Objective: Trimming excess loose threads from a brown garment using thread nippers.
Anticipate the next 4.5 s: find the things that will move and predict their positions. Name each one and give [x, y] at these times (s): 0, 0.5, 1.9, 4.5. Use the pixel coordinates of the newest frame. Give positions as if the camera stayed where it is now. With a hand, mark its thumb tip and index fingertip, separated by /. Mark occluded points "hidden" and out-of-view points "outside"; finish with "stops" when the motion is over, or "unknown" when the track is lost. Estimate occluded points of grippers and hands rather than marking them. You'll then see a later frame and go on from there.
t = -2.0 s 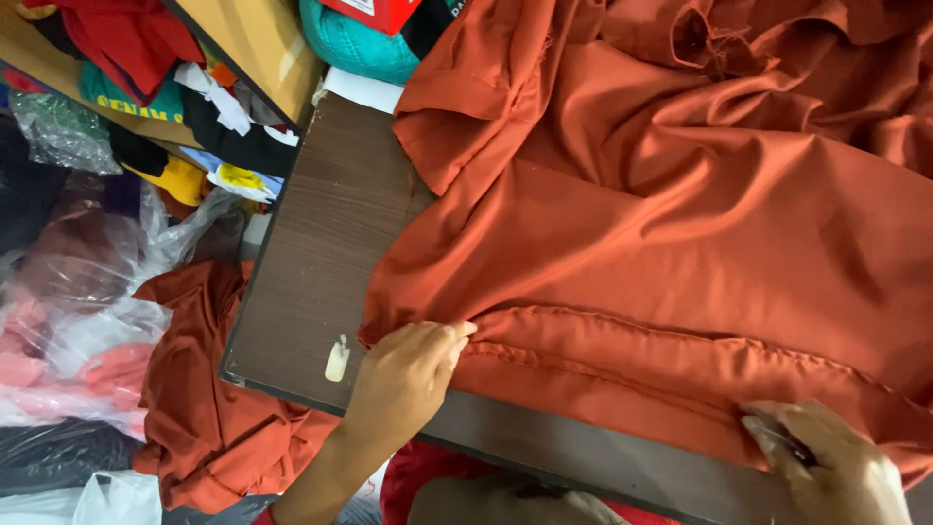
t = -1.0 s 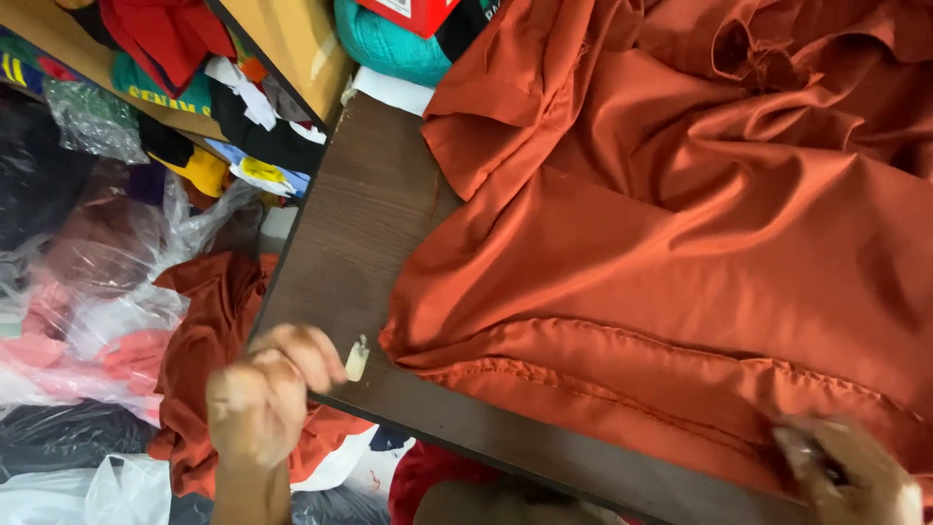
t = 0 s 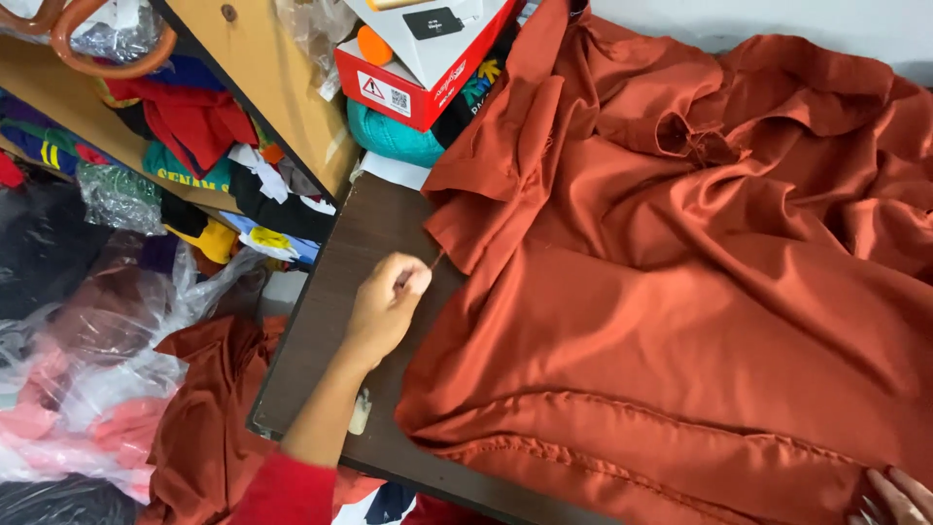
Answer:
rust-brown shirt: [692, 284] [678, 274] [744, 295] [744, 295]
thread nippers: [869, 516] hidden [921, 463] outside
left hand: [416, 280]/[425, 274] [473, 455]/[480, 472] [389, 443]/[410, 461] [625, 403]/[632, 394]

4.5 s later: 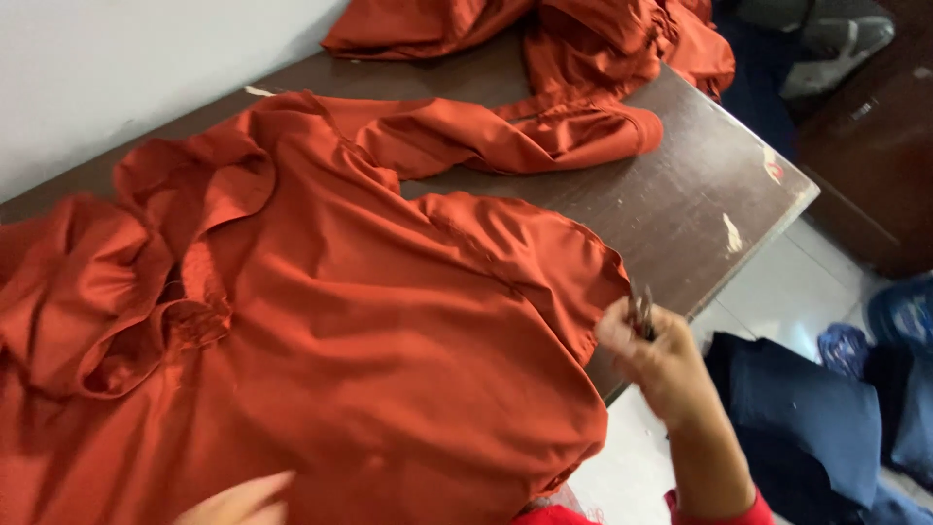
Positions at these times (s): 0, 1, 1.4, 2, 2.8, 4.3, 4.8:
rust-brown shirt: [306, 321] [306, 321] [281, 329] [273, 335] [271, 338] outside [245, 341]
thread nippers: [641, 312] [554, 348] [555, 393] [530, 322] [661, 373] hidden [569, 253]
left hand: [326, 484]/[342, 456] [463, 351]/[478, 337] [523, 351]/[539, 356] [509, 357]/[526, 357] [535, 438]/[554, 406] unknown
right hand: [598, 328]/[609, 336] [541, 354]/[554, 350] [552, 401]/[543, 388] [532, 328]/[520, 303] [622, 383]/[627, 387] unknown

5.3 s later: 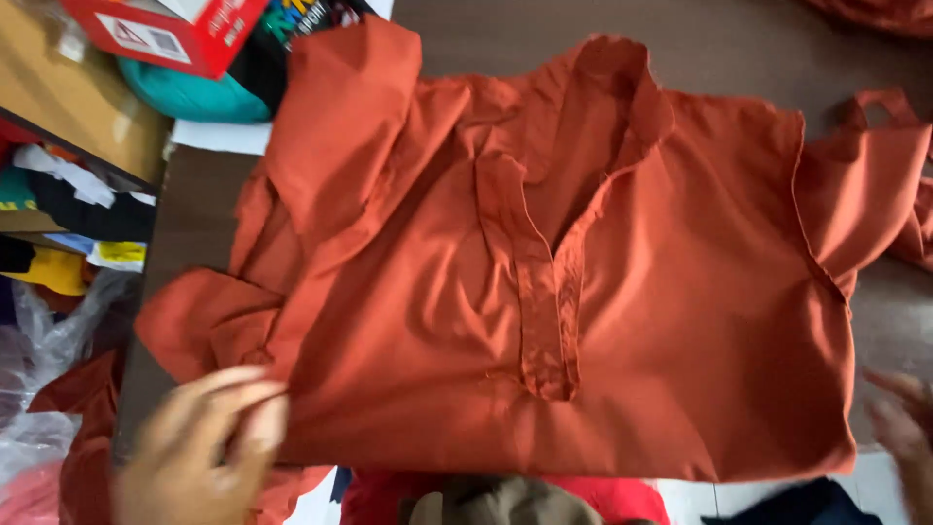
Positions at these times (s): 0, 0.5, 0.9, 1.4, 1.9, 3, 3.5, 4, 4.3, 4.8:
rust-brown shirt: [547, 277] [547, 277] [521, 266] [522, 275] [525, 279] [545, 277] [548, 264] [548, 264] [534, 273] [537, 271]
thread nippers: [766, 338] [662, 376] [569, 419] [536, 403] [637, 399] [580, 397] [725, 493] [719, 302] [715, 185] [615, 166]
left hand: [281, 403]/[287, 390] [519, 397]/[505, 359] [510, 421]/[504, 419] [517, 428]/[508, 432] [515, 412]/[517, 405] [549, 375]/[552, 375] [584, 442]/[618, 429] [525, 185]/[540, 191] [512, 176]/[527, 149] [526, 219]/[532, 180]
right hand: [856, 394]/[833, 364] [630, 354]/[621, 344] [576, 430]/[568, 392] [571, 409]/[536, 391] [614, 406]/[616, 369] [591, 409]/[585, 385] [676, 489]/[678, 489] [816, 478]/[825, 506] [688, 203]/[694, 212] [596, 170]/[585, 165]

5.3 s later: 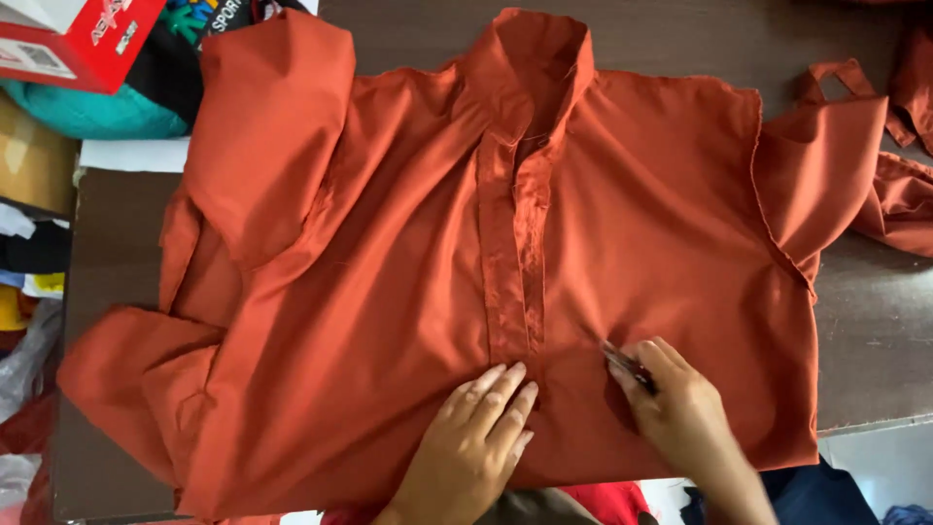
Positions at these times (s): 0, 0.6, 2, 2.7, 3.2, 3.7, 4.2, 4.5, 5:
rust-brown shirt: [496, 284] [499, 296] [499, 296] [510, 275] [506, 266] [506, 266] [499, 275] stops
thread nippers: [630, 367] [617, 388] [616, 195] [614, 186] [563, 245] [571, 272] [566, 322] [546, 327] [542, 332]
left hand: [528, 431]/[532, 387] [526, 448]/[535, 412] [361, 481]/[370, 455] [495, 301]/[508, 285] [507, 301]/[497, 287] [484, 340]/[473, 347] [503, 322]/[511, 323] [500, 305]/[492, 322] [499, 308]/[493, 321]
right hand: [618, 375]/[634, 380] [608, 409]/[580, 373] [608, 159]/[580, 171] [593, 170]/[565, 193] [561, 245]/[551, 246] [559, 282]/[548, 252] [560, 339]/[559, 318] [559, 338]/[540, 311] [566, 338]/[541, 317]

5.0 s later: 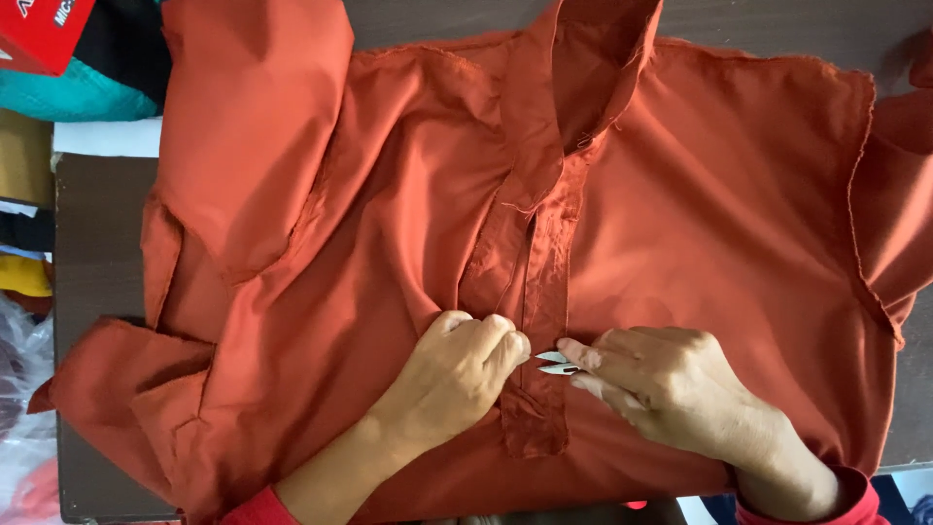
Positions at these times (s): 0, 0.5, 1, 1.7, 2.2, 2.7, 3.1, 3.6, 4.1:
thread nippers: [566, 363] [558, 361] [600, 263] [569, 308] [563, 301] [594, 339] [586, 353] [585, 348] [622, 217]
left hand: [518, 338]/[511, 351] [527, 341]/[513, 354] [527, 304]/[528, 308] [519, 303]/[522, 306] [507, 307]/[517, 315] [518, 314]/[526, 323] [521, 313]/[528, 322] [516, 294]/[522, 305] [525, 213]/[540, 202]
right hand: [594, 371]/[566, 346] [607, 369]/[558, 349] [586, 285]/[572, 245] [580, 323]/[565, 289] [582, 308]/[565, 283] [589, 365]/[576, 337] [583, 376]/[572, 357] [580, 366]/[567, 349] [615, 234]/[599, 219]

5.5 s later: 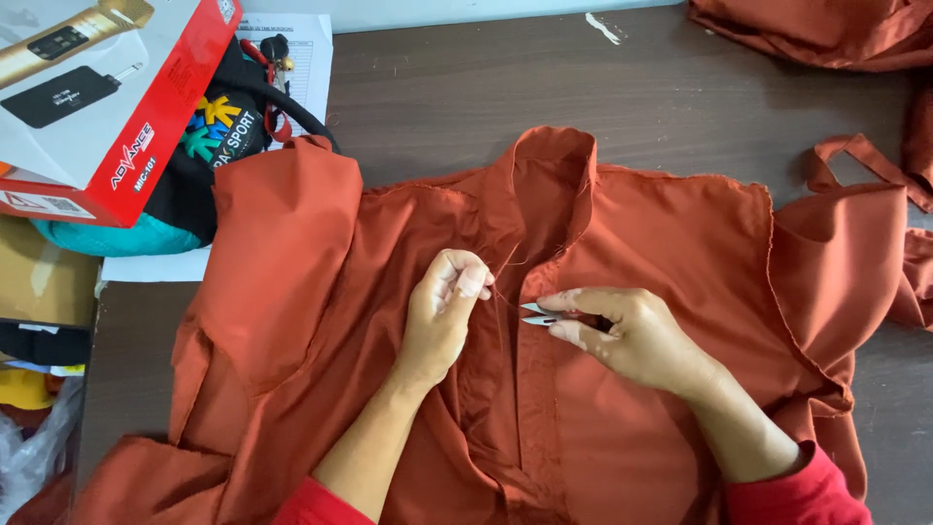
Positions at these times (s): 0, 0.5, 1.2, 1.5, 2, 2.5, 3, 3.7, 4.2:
rust-brown shirt: [510, 365] [513, 365] [512, 362] [516, 366] [513, 362] [515, 356] [496, 324] [502, 315] [507, 322]
thread nippers: [557, 315] [561, 314] [554, 315] [567, 309] [598, 300] [556, 262] [534, 217] [538, 247] [548, 279]
left hand: [479, 267]/[486, 274] [474, 266]/[480, 275] [467, 263]/[474, 271] [478, 274]/[485, 280] [509, 315]/[527, 308] [520, 297]/[512, 295] [510, 265]/[509, 258] [482, 257]/[482, 258] [494, 284]/[510, 271]
right hand: [551, 331]/[540, 304] [556, 329]/[548, 305] [549, 323]/[542, 312] [558, 321]/[548, 299] [586, 319]/[576, 292] [556, 275]/[549, 248] [533, 223]/[526, 210] [531, 260]/[529, 234] [543, 298]/[529, 269]

